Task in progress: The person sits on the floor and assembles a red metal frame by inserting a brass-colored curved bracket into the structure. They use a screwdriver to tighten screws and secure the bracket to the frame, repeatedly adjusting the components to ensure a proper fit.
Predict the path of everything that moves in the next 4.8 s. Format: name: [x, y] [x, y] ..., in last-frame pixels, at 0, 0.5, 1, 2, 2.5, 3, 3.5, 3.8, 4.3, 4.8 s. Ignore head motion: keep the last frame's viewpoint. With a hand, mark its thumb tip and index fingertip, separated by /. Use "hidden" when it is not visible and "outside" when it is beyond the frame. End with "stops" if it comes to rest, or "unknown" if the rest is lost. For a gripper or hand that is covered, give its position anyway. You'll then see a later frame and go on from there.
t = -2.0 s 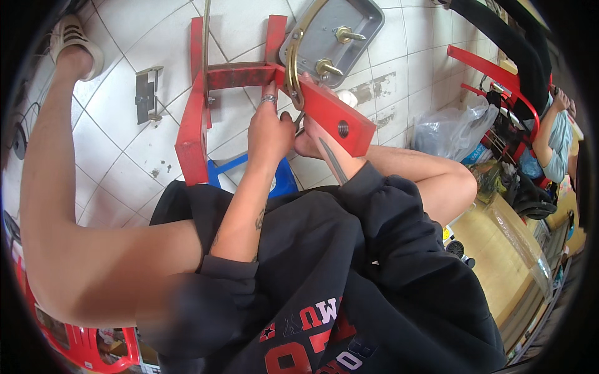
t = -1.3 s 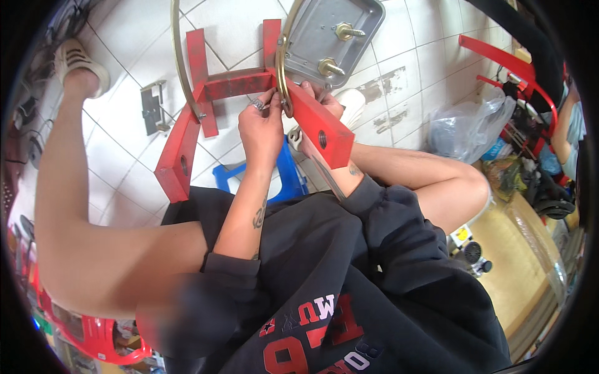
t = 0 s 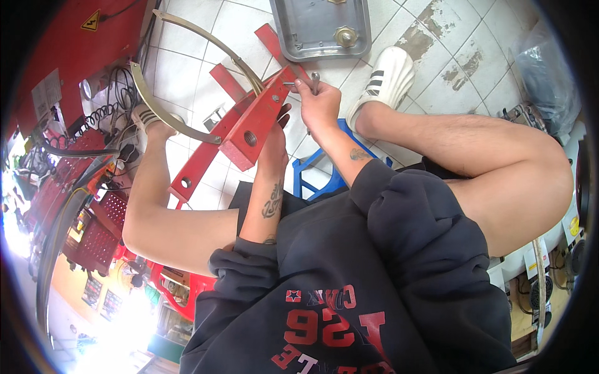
brass curved slotted bracket: [234, 58] [236, 58] [238, 59] [253, 54] [259, 57] [259, 54] [259, 56] stops
silver wrench: [315, 83] [315, 87] [303, 85] [317, 117] [324, 116] [323, 117] [323, 119] [311, 121] [336, 112] [321, 115]
left hand: [272, 102]/[271, 95] [272, 102]/[271, 96] [274, 104]/[270, 97] [278, 95]/[279, 84] [283, 99]/[286, 86] [285, 98]/[283, 84] [283, 101]/[284, 87] stops
right hand: [298, 81]/[296, 84] [296, 85]/[294, 86] [287, 83]/[291, 81] [296, 82]/[293, 75] [294, 81]/[293, 84] [281, 89]/[285, 91] [292, 86]/[294, 85] [285, 85]/[286, 85] [306, 106]/[307, 76] [281, 92]/[291, 81]

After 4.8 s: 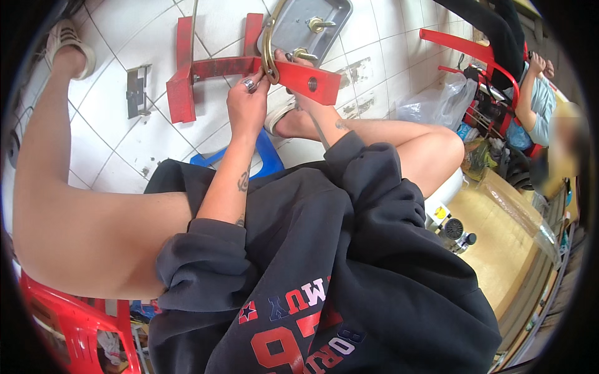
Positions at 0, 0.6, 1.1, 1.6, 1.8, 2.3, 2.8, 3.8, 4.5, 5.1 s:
left hand: [268, 77]/[265, 69] [259, 81]/[260, 69] [259, 86]/[260, 70] [258, 84]/[259, 68] [257, 84]/[258, 68] [256, 83]/[258, 71] [257, 80]/[257, 72] [258, 81]/[259, 69] [256, 70]/[258, 64] [254, 56]/[262, 52]
right hand: [276, 68]/[278, 65] [274, 63]/[269, 70] [277, 59]/[265, 71] [274, 55]/[264, 70] [274, 55]/[264, 73] [279, 61]/[272, 68] [281, 55]/[273, 71] [268, 63]/[264, 65] [273, 62]/[271, 67] [287, 67]/[283, 65]

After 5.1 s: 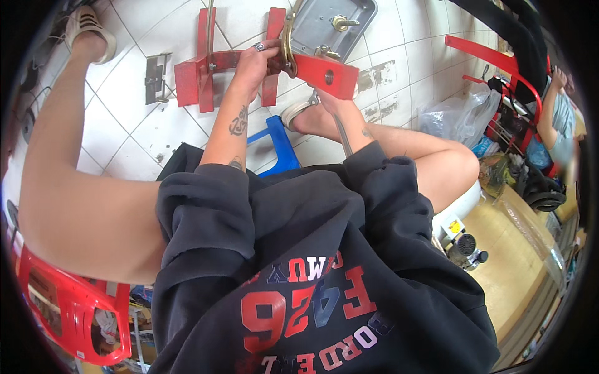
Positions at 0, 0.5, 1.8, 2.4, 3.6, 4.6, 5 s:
brass curved slotted bracket: [286, 26] [296, 25] [298, 23] [309, 24] [314, 24] [310, 26] [300, 11]
left hand: [276, 49]/[285, 46] [283, 70]/[287, 55] [309, 82]/[289, 57] [292, 60]/[291, 59] outside outside [302, 21]/[302, 11]
right hand: [309, 62]/[306, 60] [300, 93]/[291, 58] [330, 63]/[308, 66] [339, 62]/[315, 68] [343, 74]/[329, 80] [333, 76]/[327, 81] [318, 67]/[316, 71]

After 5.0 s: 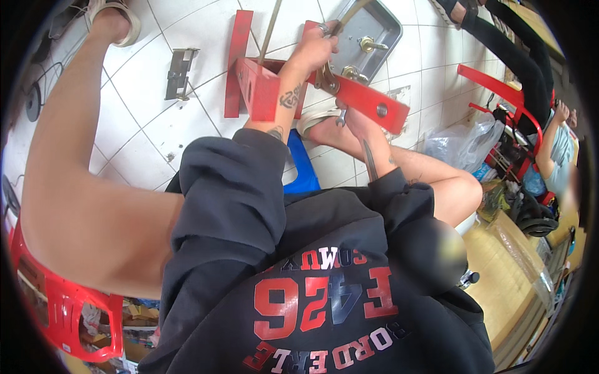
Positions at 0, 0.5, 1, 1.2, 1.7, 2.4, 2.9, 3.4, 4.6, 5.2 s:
brass curved slotted bracket: [334, 30] [313, 47] [322, 36] [321, 37] [327, 30] [335, 27] [342, 30] [339, 34] [326, 37] [325, 40]
silver wrench: [342, 117] [336, 118] [333, 117] [334, 117] [337, 116] [326, 117] [332, 117] [336, 115] [329, 119] [323, 123]
left hand: [335, 40]/[334, 30] [315, 58]/[306, 49] [312, 41]/[308, 29] [310, 44]/[307, 32] [316, 46]/[310, 31] [326, 45]/[327, 36] [335, 39]/[342, 40] [329, 38]/[337, 44] [334, 53]/[325, 37] [310, 38]/[327, 45]
right hand: [345, 87]/[342, 91] [337, 84]/[342, 87] [333, 84]/[338, 87] [332, 86]/[339, 86] [337, 84]/[340, 85] [333, 83]/[340, 80] [339, 82]/[344, 83] [337, 83]/[340, 81] [329, 88]/[328, 81] [327, 84]/[326, 83]

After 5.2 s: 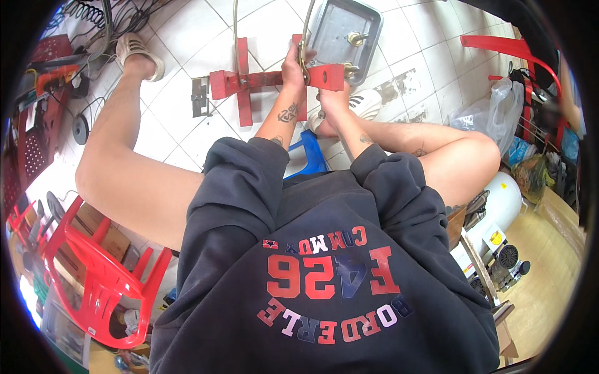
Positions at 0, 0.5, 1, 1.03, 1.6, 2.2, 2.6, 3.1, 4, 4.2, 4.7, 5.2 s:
brass curved slotted bracket: [303, 42] [300, 40] [301, 41] [301, 41] [299, 43] [297, 49] stops
silver wrench: [322, 112] [329, 110] [336, 55] [335, 55] [337, 80] [331, 74] [326, 73] [332, 72] [332, 72] [333, 98] [330, 101] [332, 110]
left hand: [289, 44]/[308, 46] [288, 45]/[307, 46] [291, 45]/[310, 52] [291, 45]/[311, 52] [291, 44]/[308, 51] [295, 63]/[289, 65] [295, 75]/[295, 77] [300, 65]/[293, 80] [299, 62]/[294, 80] [294, 62]/[299, 76] [297, 61]/[295, 77] [299, 60]/[297, 73]
right hand: [316, 77]/[316, 77] [319, 72]/[317, 81] [326, 52]/[322, 67] [326, 55]/[321, 67] [326, 78]/[318, 81] [320, 73]/[316, 78] [315, 74]/[311, 77] [318, 71]/[314, 75] [319, 73]/[315, 73] [324, 71]/[319, 74] [321, 72]/[317, 76] [323, 81]/[323, 78]

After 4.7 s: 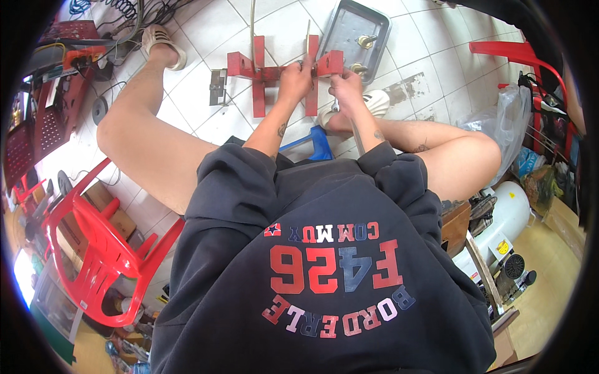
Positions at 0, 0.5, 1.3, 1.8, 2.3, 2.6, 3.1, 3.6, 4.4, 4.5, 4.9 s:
brass curved slotted bracket: [307, 50] [308, 50] [310, 43] [318, 45] [318, 47] [319, 46] [317, 40] [314, 31] [313, 31] [310, 35] [308, 31]
silver wrench: [337, 95] [339, 103] [335, 102] [336, 102] [339, 102] [338, 109] hidden hidden hidden hidden hidden
left hand: [307, 57]/[305, 73] [310, 59]/[309, 72] [307, 41]/[315, 50] [301, 37]/[317, 51] [291, 39]/[317, 47] [308, 34]/[316, 52] [305, 52]/[306, 55] [313, 68]/[312, 65] [309, 68]/[300, 72] [307, 69]/[299, 75] [308, 66]/[302, 60]
right hand: [328, 67]/[325, 72] [330, 76]/[330, 73] [329, 73]/[333, 73] [329, 73]/[331, 73] [329, 73]/[328, 75] [323, 82]/[324, 82] [313, 78]/[317, 75] [311, 77]/[314, 76] [312, 75]/[314, 75] [310, 77]/[314, 76] [310, 75]/[316, 80]

